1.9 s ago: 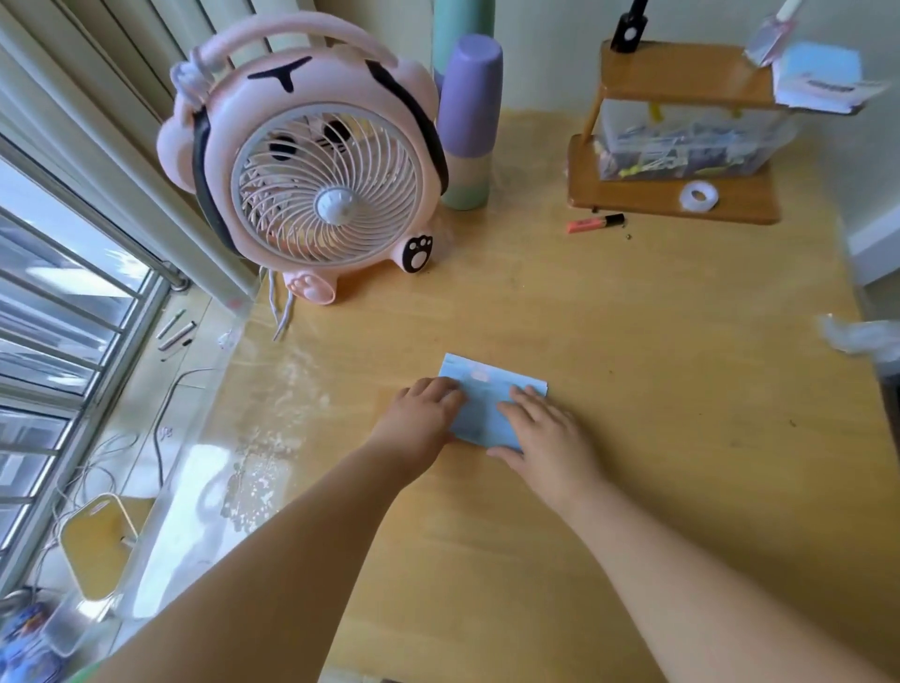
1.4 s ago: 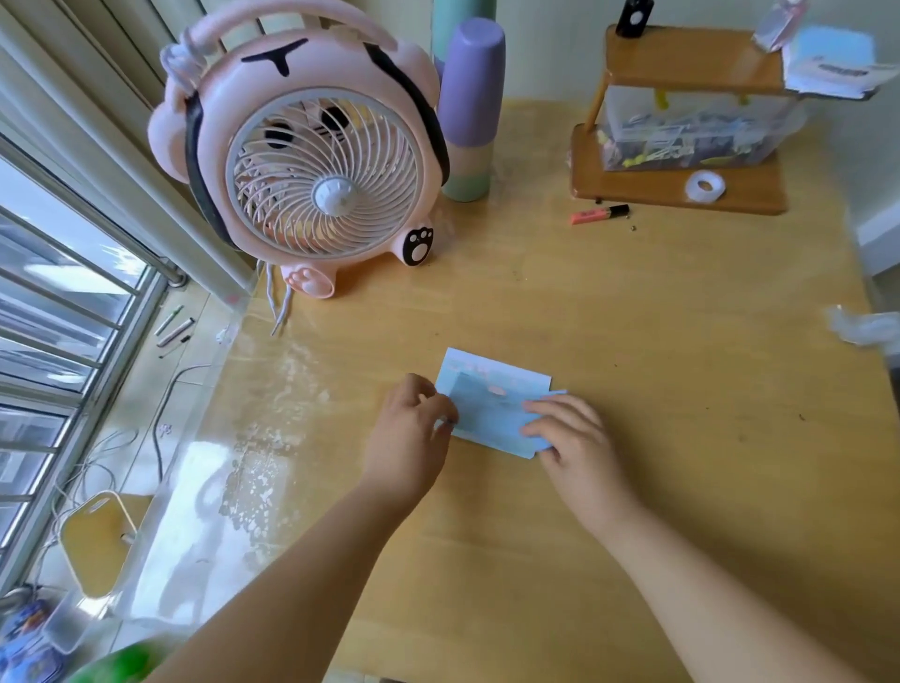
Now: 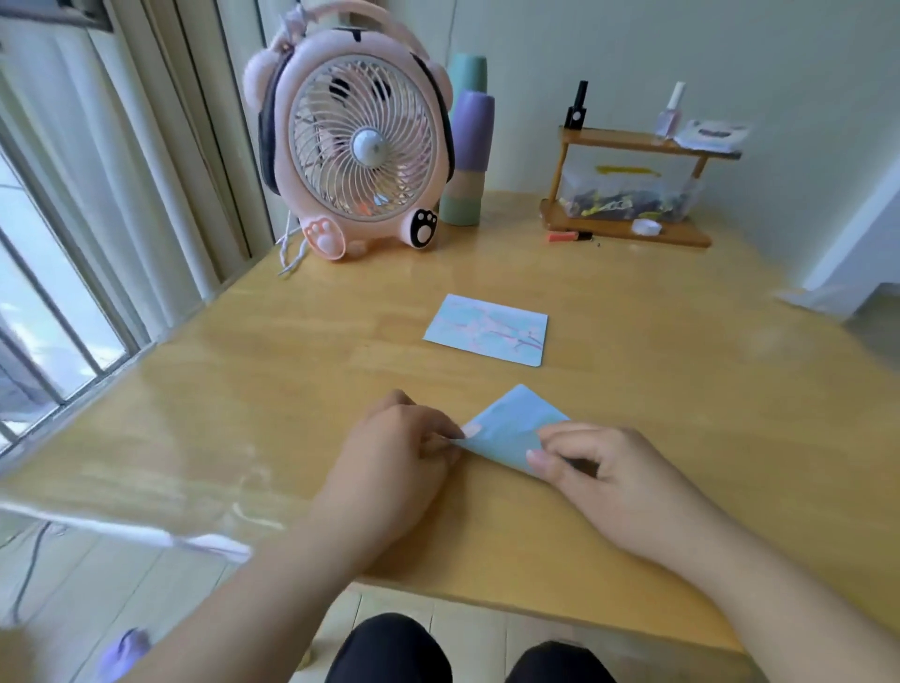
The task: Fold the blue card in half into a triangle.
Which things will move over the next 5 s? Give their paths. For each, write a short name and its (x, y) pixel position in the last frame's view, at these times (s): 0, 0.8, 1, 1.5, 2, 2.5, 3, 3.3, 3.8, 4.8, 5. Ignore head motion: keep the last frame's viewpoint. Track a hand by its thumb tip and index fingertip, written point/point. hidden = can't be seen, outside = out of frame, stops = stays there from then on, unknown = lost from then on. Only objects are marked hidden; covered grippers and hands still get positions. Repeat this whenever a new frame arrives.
light blue paper card: (512, 428) (498, 428) (507, 420) (512, 401) (544, 404) (547, 400) (524, 384) (520, 387) (525, 390) (534, 392) (531, 394)
left hand: (452, 442)/(471, 426) (461, 413)/(444, 427) (470, 407)/(457, 424) (505, 411)/(466, 411) (522, 401)/(492, 381) (507, 388)/(495, 378) (476, 344)/(461, 325) (456, 351)/(465, 345) (447, 362)/(462, 356) (483, 388)/(489, 362) (483, 388)/(486, 362)
right hand: (521, 454)/(573, 489) (515, 407)/(538, 437) (525, 401)/(537, 434) (521, 402)/(537, 428) (538, 414)/(567, 430) (549, 411)/(578, 412) (512, 359)/(525, 371) (512, 370)/(524, 374) (528, 371)/(518, 368) (517, 365)/(536, 315) (516, 365)/(535, 313)

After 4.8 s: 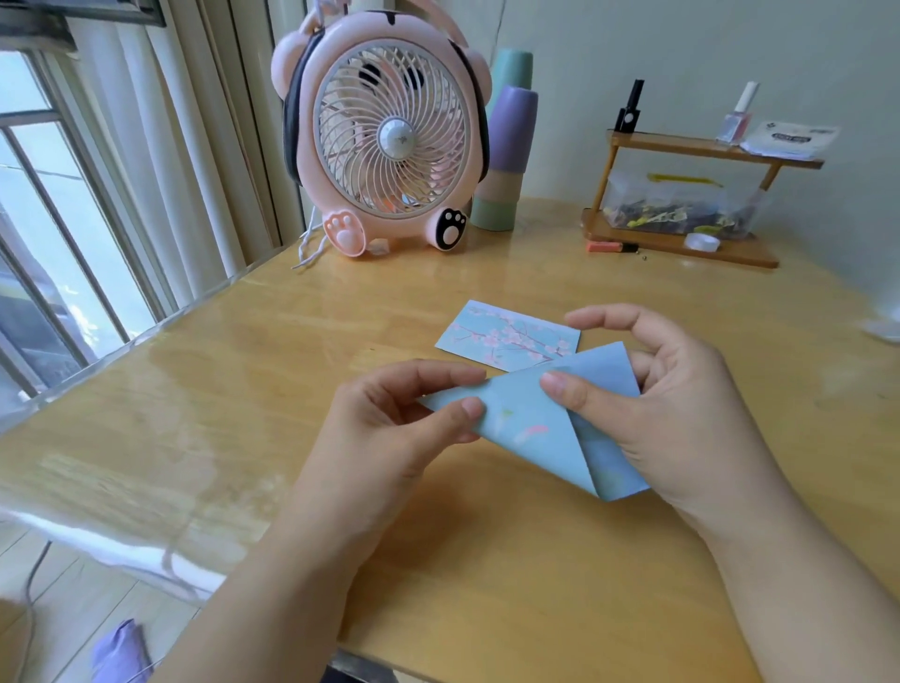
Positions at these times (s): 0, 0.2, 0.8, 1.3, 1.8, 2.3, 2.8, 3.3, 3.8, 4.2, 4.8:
light blue paper card: (551, 420) (548, 422) (555, 419) (557, 395) (560, 393) (550, 411) (553, 416) (567, 445) (532, 466) (528, 469) (530, 453)
left hand: (487, 409)/(498, 377) (487, 409)/(494, 376) (486, 398)/(477, 358) (434, 363)/(447, 365) (437, 366)/(445, 362) (490, 395)/(477, 348) (499, 401)/(505, 374) (498, 446)/(504, 412) (507, 513)/(517, 477) (494, 532)/(517, 472) (478, 553)/(515, 496)
right hand: (532, 383)/(562, 323) (532, 384)/(560, 321) (550, 393)/(548, 392) (572, 367)/(564, 365) (569, 376)/(546, 349) (553, 390)/(542, 379) (550, 389)/(541, 385) (539, 419)/(549, 421) (503, 446)/(523, 429) (500, 441)/(518, 394) (470, 525)/(490, 551)

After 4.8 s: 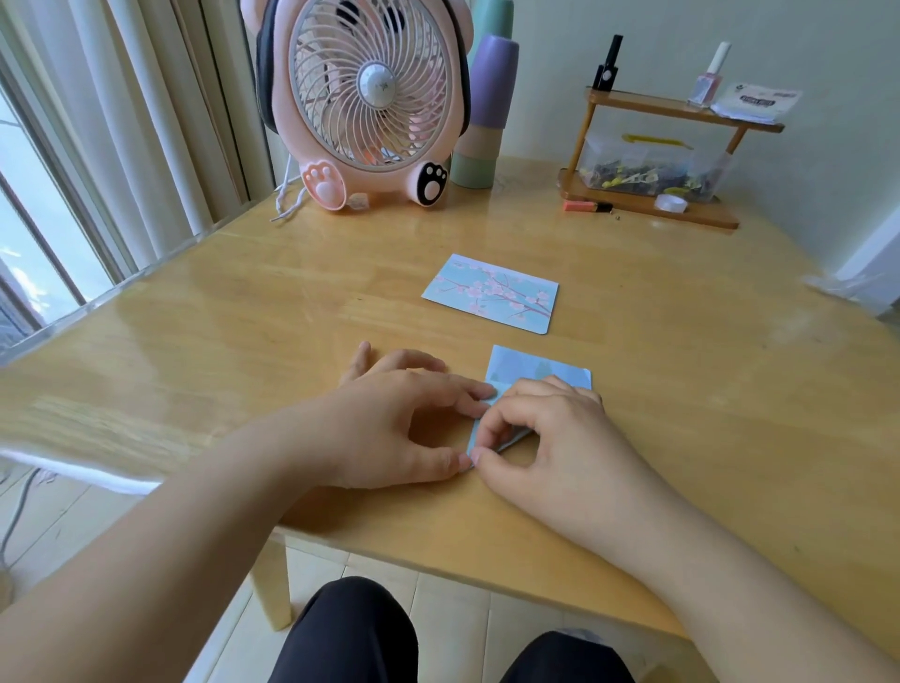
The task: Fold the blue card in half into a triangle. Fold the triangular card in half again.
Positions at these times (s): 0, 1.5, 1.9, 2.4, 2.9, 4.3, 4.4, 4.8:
light blue paper card: (517, 383) (526, 399) (525, 398) (519, 398) (525, 397) (491, 426) (502, 447) (532, 449)
left hand: (473, 466)/(503, 423) (483, 469)/(499, 419) (483, 469)/(497, 414) (474, 470)/(497, 415) (471, 466)/(494, 419) (481, 443)/(481, 407) (483, 445)/(490, 402) (450, 440)/(503, 398)
right hand: (463, 449)/(483, 465) (566, 403)/(572, 416) (570, 397)/(575, 393) (506, 441)/(516, 454) (581, 399)/(588, 410) (522, 479)/(502, 480) (556, 455)/(503, 433) (560, 424)/(518, 428)

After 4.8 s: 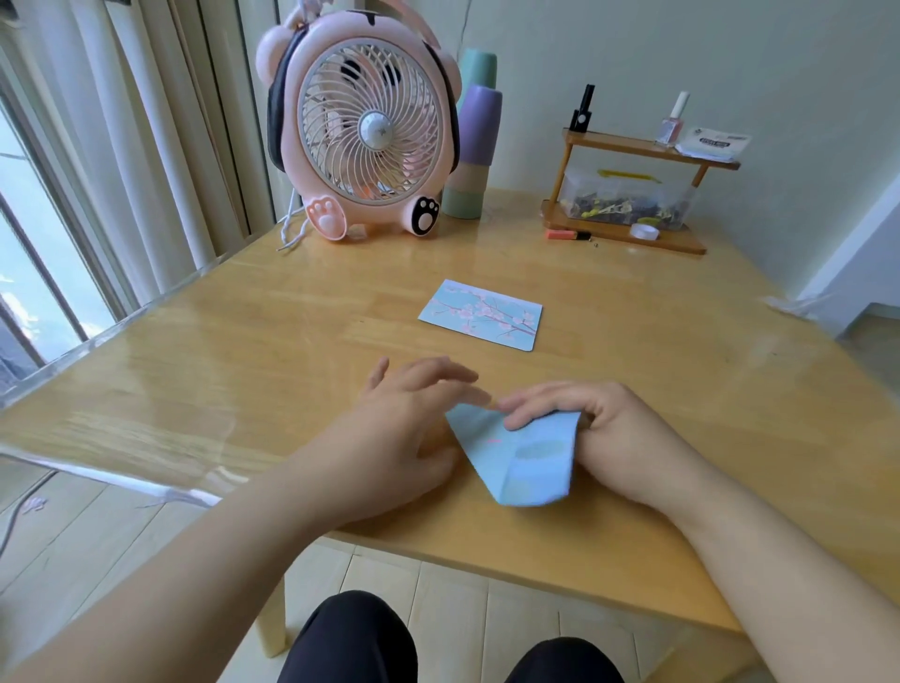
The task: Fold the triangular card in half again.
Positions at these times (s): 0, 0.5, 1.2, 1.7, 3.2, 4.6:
light blue paper card: (520, 451) (522, 408) (516, 411) (510, 427) (548, 392) (508, 343)
left hand: (448, 444)/(493, 406) (500, 432)/(500, 456) (506, 414)/(479, 434) (494, 421)/(462, 429) (557, 374)/(543, 356) (508, 360)/(518, 359)
right hand: (545, 430)/(507, 431) (540, 456)/(528, 435) (560, 437)/(571, 449) (553, 431)/(575, 453) (581, 350)/(565, 359) (574, 373)/(573, 355)

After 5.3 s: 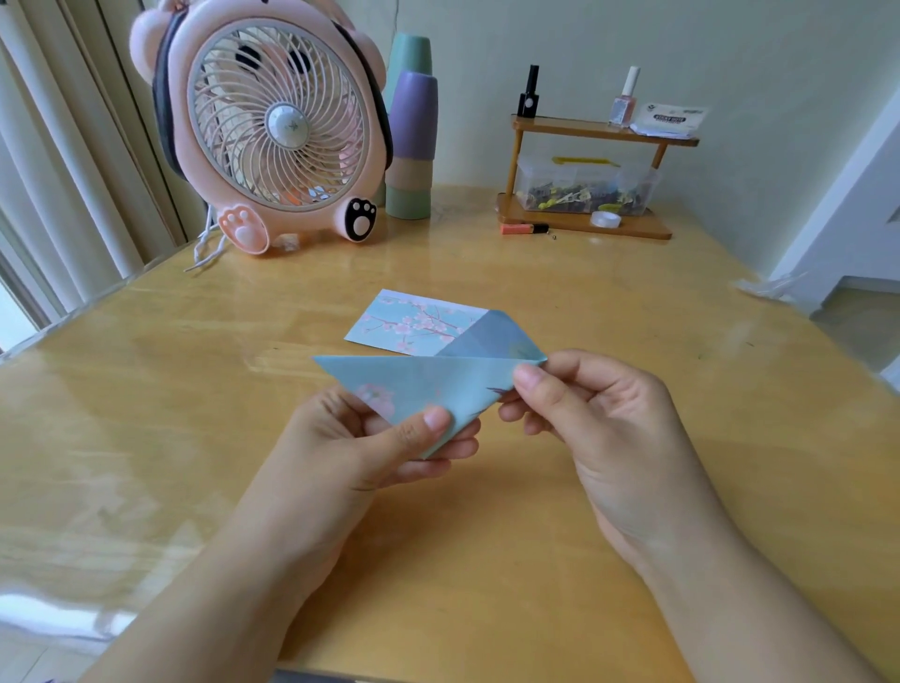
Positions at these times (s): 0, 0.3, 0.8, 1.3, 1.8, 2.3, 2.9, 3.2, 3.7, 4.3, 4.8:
light blue paper card: (439, 383) (438, 380) (438, 374) (430, 374) (420, 376) (429, 432) (440, 420) (436, 416) (473, 479) (479, 462) (443, 500)
left hand: (455, 423)/(468, 390) (456, 423)/(469, 403) (474, 433)/(471, 394) (457, 406)/(440, 391) (452, 425)/(426, 366) (433, 448)/(423, 384) (447, 428)/(432, 371) (440, 391)/(427, 410) (466, 438)/(461, 461) (443, 412)/(444, 434) (335, 501)/(394, 510)
right hand: (515, 374)/(507, 392) (517, 368)/(517, 383) (496, 387)/(503, 413) (482, 416)/(487, 440) (455, 429)/(449, 442) (521, 399)/(504, 413) (485, 404)/(491, 442) (494, 402)/(497, 443) (455, 432)/(464, 443) (458, 450)/(472, 445) (555, 493)/(493, 495)

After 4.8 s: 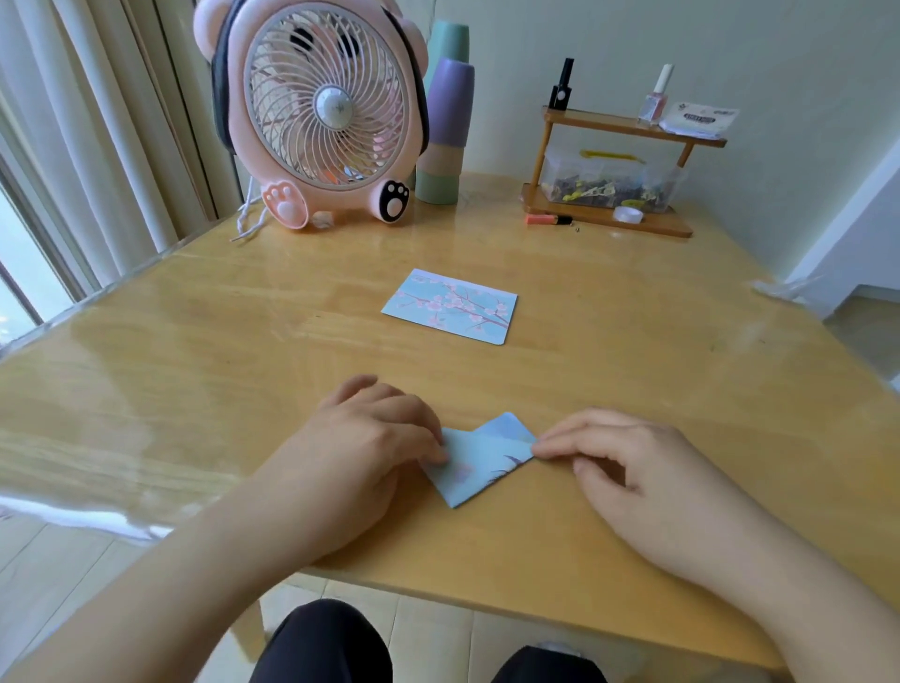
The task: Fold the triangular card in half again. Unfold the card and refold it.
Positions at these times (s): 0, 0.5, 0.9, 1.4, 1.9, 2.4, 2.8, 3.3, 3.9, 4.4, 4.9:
light blue paper card: (475, 455) (467, 464) (461, 465) (455, 471) (456, 472) (457, 475) (461, 471) (479, 465) (450, 485) (460, 478) (451, 479)
left hand: (383, 448)/(430, 462) (463, 511)/(441, 495) (481, 544)/(449, 497) (478, 577)/(435, 517) (451, 556)/(443, 521) (445, 547)/(428, 536) (441, 553)/(445, 527) (379, 467)/(406, 491) (430, 537)/(426, 499) (440, 523)/(443, 534) (443, 614)/(458, 543)
right hand: (575, 456)/(520, 454) (587, 513)/(522, 493) (557, 545)/(488, 505) (543, 551)/(481, 504) (536, 524)/(485, 501) (550, 518)/(513, 503) (487, 498)/(492, 478) (505, 545)/(482, 526) (532, 547)/(495, 552) (476, 558)/(478, 569) (469, 515)/(473, 527)

